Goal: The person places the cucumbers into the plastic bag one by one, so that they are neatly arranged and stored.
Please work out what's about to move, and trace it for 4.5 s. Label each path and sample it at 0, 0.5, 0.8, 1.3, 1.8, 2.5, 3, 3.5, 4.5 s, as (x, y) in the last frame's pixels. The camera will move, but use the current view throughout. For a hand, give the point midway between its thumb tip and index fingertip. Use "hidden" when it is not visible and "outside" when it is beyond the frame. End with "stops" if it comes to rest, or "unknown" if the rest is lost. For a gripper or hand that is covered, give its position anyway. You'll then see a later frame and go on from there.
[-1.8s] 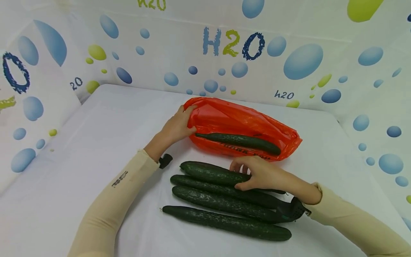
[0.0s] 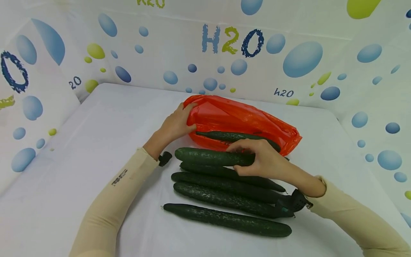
dark green cucumber: (231, 158) (230, 142) (230, 136) (232, 127) (234, 127) (237, 129) (236, 130) stops
right hand: (226, 160) (224, 144) (224, 137) (226, 128) (229, 127) (229, 127) (228, 129) (229, 130) (232, 133)

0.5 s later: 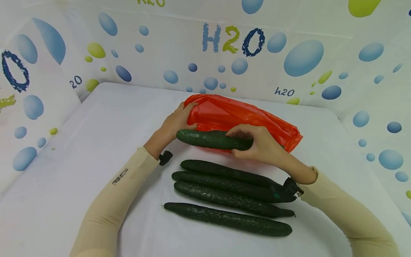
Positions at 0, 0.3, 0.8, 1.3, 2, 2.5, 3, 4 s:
dark green cucumber: (231, 141) (230, 136) (232, 127) (235, 126) (238, 128) (237, 130) stops
right hand: (225, 144) (225, 137) (226, 127) (229, 126) (230, 127) (229, 128) (229, 130) (233, 133)

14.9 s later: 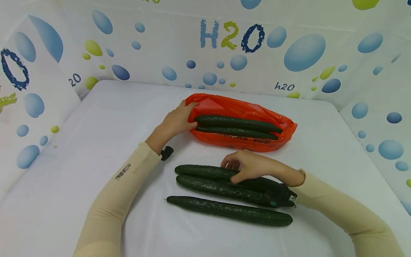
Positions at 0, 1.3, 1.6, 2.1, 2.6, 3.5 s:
long dark green cucumber: (235, 176) (236, 141) (235, 125) (233, 115) (236, 113) (236, 113)
right hand: (222, 175) (230, 143) (230, 127) (229, 116) stops

